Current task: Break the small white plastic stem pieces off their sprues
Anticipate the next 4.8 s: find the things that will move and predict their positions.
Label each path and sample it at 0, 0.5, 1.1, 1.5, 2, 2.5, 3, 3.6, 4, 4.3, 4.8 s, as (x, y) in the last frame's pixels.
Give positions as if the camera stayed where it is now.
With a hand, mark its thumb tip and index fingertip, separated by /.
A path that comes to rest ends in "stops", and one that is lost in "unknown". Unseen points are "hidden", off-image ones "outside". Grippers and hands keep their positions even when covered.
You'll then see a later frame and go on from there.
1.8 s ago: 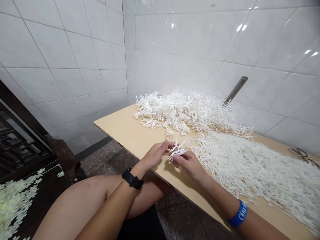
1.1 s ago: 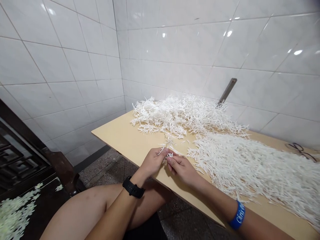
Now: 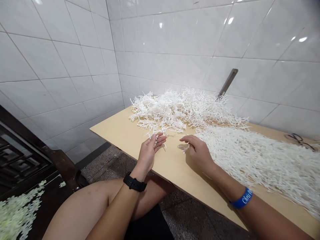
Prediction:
small white branching plastic sprue: (157, 139) (162, 142) (165, 147) (163, 145) (159, 142) (159, 142) (149, 141) (161, 153) (151, 149) (154, 144) (176, 122)
left hand: (156, 134)/(162, 135) (161, 137)/(169, 131) (167, 140)/(177, 145) (161, 136)/(167, 147) (170, 143)/(171, 144) (171, 146)/(171, 148) (162, 141)/(165, 136) (171, 156)/(174, 168) (162, 160)/(164, 163) (153, 140)/(156, 156) (148, 144)/(154, 141)
right hand: (188, 147)/(178, 143) (170, 152)/(166, 146) (165, 155)/(173, 166) (164, 159)/(177, 168) (172, 149)/(178, 158) (175, 147)/(181, 158) (173, 158)/(166, 145) (166, 154)/(158, 152) (155, 151)/(152, 150) (157, 146)/(160, 150) (182, 111)/(182, 118)

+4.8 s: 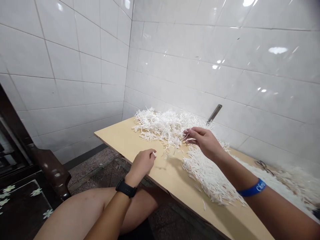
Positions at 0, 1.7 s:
small white branching plastic sprue: (181, 139) (219, 98)
left hand: (151, 154)/(156, 152) (198, 201)/(193, 174)
right hand: (187, 131)/(185, 136) (231, 91)/(231, 91)

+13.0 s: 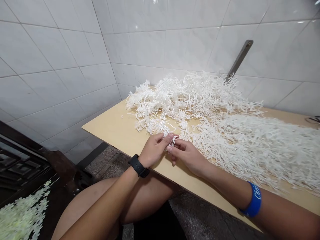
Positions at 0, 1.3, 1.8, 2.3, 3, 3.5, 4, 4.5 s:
white plastic sprue with stem clusters: (170, 138) (157, 131) (160, 133) (167, 132) (165, 137) (168, 139) (168, 138) (166, 136)
left hand: (175, 134)/(178, 138) (148, 124)/(151, 126) (156, 126)/(160, 130) (173, 141)/(176, 150) (170, 137)/(167, 139) (170, 138)/(169, 135) (168, 137)/(168, 136) (173, 138)/(178, 139)
right hand: (167, 148)/(171, 154) (186, 141)/(177, 142) (178, 142)/(172, 140) (172, 138)/(172, 148) (170, 146)/(169, 139) (171, 147)/(168, 141) (170, 146)/(172, 147) (171, 143)/(175, 154)

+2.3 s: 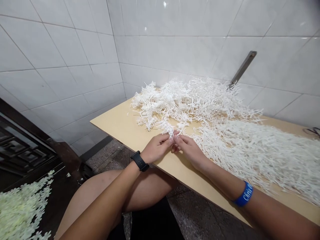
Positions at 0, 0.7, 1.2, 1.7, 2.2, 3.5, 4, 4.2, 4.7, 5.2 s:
white plastic sprue with stem clusters: (170, 131) (168, 135) (170, 137) (170, 136) (169, 134) (163, 130) (170, 135) (170, 137) (173, 136) (181, 128)
left hand: (175, 138)/(176, 148) (172, 135)/(169, 137) (172, 136)/(171, 134) (170, 135)/(170, 134) (175, 136)/(179, 138) (159, 126)/(166, 125) (172, 136)/(171, 147) (172, 137)/(165, 146) (177, 146)/(173, 148) (181, 153)/(172, 165)
right hand: (174, 136)/(173, 146) (171, 143)/(171, 137) (172, 144)/(170, 139) (172, 143)/(174, 145) (173, 141)/(175, 151) (190, 134)/(185, 128) (172, 141)/(173, 153) (172, 142)/(176, 155) (176, 138)/(179, 152) (191, 128)/(193, 143)

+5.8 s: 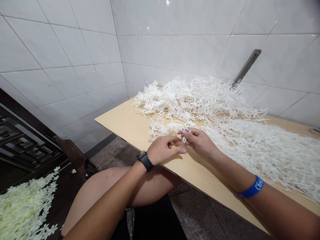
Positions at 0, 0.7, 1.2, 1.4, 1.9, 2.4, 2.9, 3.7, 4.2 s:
white plastic sprue with stem clusters: (181, 131) (183, 125) (184, 122) (182, 124) (184, 122) (175, 131) (174, 134) (185, 126) (171, 135)
left hand: (186, 151)/(183, 145) (177, 143)/(169, 153) (173, 143)/(182, 140) (179, 141)/(179, 137) (176, 143)/(180, 142) (170, 129)/(175, 135) (175, 137)/(170, 141) (176, 138)/(178, 138) (168, 128)/(166, 140)
right hand: (182, 132)/(180, 136) (191, 121)/(194, 127) (183, 128)/(184, 127) (178, 133)/(178, 133) (187, 126)/(187, 126) (175, 140)/(173, 141) (177, 130)/(175, 139) (183, 122)/(185, 130) (168, 139)/(172, 145)

